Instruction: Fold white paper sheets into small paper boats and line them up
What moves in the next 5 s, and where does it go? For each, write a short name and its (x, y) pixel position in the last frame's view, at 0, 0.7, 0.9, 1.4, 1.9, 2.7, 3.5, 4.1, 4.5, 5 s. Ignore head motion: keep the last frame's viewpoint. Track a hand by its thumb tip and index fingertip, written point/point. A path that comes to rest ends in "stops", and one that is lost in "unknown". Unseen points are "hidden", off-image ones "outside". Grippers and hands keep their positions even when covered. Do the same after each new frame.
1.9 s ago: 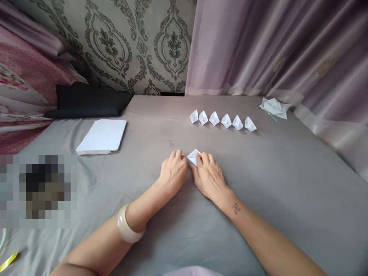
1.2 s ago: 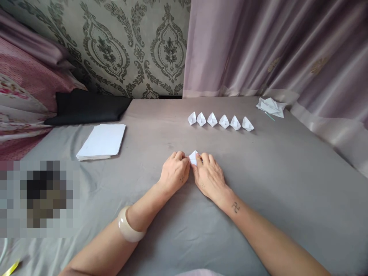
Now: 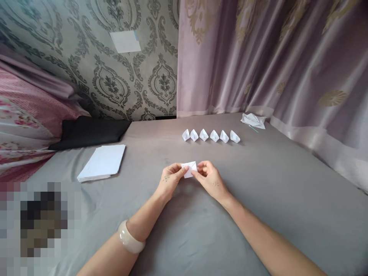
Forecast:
white folded paper boat: (189, 169) (189, 175) (191, 177) (191, 171) (190, 172) (189, 172) (189, 172) (191, 172) (188, 172) (187, 171)
left hand: (189, 167)/(189, 169) (194, 171)/(192, 176) (193, 174)/(192, 176) (189, 172)/(190, 173) (188, 176)/(187, 179) (182, 173)/(181, 176) (182, 173)/(181, 175) (184, 178)/(190, 178) (174, 182)/(181, 184) (175, 177)/(181, 179)
right hand: (192, 171)/(195, 166) (194, 171)/(192, 168) (195, 171)/(192, 168) (197, 171)/(193, 172) (196, 176)/(194, 179) (195, 171)/(196, 176) (195, 172)/(199, 176) (200, 172)/(192, 170) (190, 182)/(190, 175) (186, 183)/(186, 172)

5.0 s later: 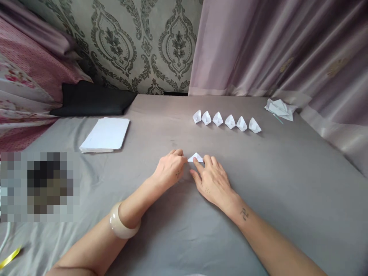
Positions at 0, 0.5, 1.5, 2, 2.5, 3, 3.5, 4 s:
white folded paper boat: (195, 158) (198, 158) (199, 158) (200, 162) (203, 159) (205, 160) (203, 171) (205, 179)
left hand: (181, 163)/(187, 165) (189, 165)/(196, 161) (200, 163)/(195, 158) (203, 162)/(199, 163) (202, 162)/(202, 161) (204, 164)/(205, 162) (203, 165)/(206, 170) (206, 179)/(204, 180)
right hand: (193, 171)/(193, 159) (196, 174)/(198, 163) (202, 163)/(201, 157) (212, 158)/(208, 153) (206, 163)/(207, 162) (207, 163)/(205, 161) (205, 173)/(200, 172) (208, 180)/(200, 178)

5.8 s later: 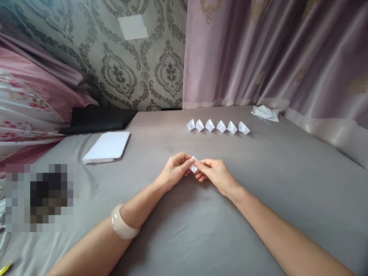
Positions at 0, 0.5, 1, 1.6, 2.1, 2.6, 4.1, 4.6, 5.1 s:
left hand: (196, 158)/(194, 164) (193, 157)/(189, 160) (195, 161)/(197, 160) (194, 162)/(194, 162) (194, 163)/(193, 164) (195, 163)/(195, 165) (193, 168)/(194, 166) (187, 172)/(195, 170) (187, 171)/(194, 172)
right hand: (194, 162)/(194, 166) (192, 169)/(189, 166) (196, 161)/(193, 160) (194, 163)/(194, 163) (197, 162)/(192, 161) (198, 162)/(194, 160) (200, 164)/(198, 164) (204, 166)/(203, 167) (207, 172)/(200, 172)

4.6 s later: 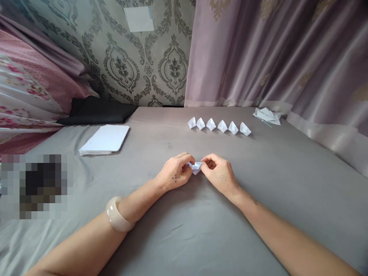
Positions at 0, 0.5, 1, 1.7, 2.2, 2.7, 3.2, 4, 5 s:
white folded paper boat: (195, 168) (196, 168) (194, 167) (195, 167) (196, 167) (196, 166) (196, 166) (195, 165) (202, 165)
left hand: (186, 169)/(194, 167) (185, 168)/(193, 169) (186, 170)/(195, 162) (185, 168)/(194, 167) (193, 173)/(194, 171) (192, 166)/(188, 168) (192, 169)/(194, 170) (194, 168)/(191, 172) (193, 164)/(198, 162)
right hand: (204, 164)/(202, 164) (206, 170)/(199, 170) (205, 171)/(202, 173) (205, 171)/(202, 174) (204, 172)/(202, 174) (203, 171)/(202, 172) (202, 172)/(197, 171) (200, 170)/(199, 176) (202, 163)/(201, 168)

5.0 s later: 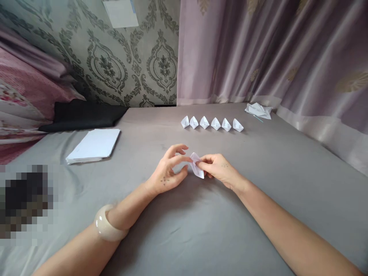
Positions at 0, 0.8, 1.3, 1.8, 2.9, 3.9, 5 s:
white folded paper boat: (197, 166) (189, 167) (188, 167) (188, 168) (188, 169) (188, 164) (186, 168)
left hand: (187, 165)/(192, 163) (189, 163)/(190, 167) (187, 162)/(188, 168) (187, 161)/(186, 172) (186, 163)/(184, 172) (188, 167)/(188, 165) (185, 161)/(188, 162)
right hand: (196, 163)/(195, 168) (190, 164)/(186, 163) (188, 164)/(186, 166) (191, 163)/(188, 166) (188, 165)/(187, 167) stops

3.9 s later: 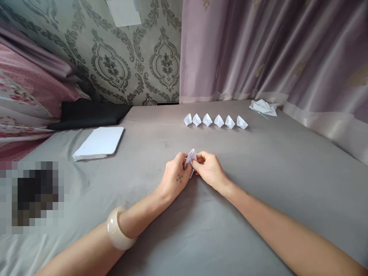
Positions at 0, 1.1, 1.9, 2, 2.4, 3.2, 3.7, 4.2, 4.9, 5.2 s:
white folded paper boat: (191, 161) (190, 165) (190, 163) (190, 163) (190, 165) (184, 157) (186, 156) (185, 157) (175, 150) (172, 126)
left hand: (191, 164)/(191, 162) (188, 158)/(191, 159) (187, 163)/(195, 158) (187, 162)/(195, 158) (192, 156)/(193, 158) (181, 151)/(183, 152) (184, 159)/(189, 151) (187, 156)/(187, 154) (178, 152)/(178, 150) (165, 135)/(163, 138)
right hand: (192, 162)/(191, 161) (192, 164)/(190, 164) (192, 164)/(191, 164) (192, 164)/(191, 164) (190, 162)/(191, 165) (190, 162)/(189, 159) (193, 164)/(190, 165) (194, 165)/(190, 164) (180, 160)/(176, 162) (176, 132)/(174, 135)

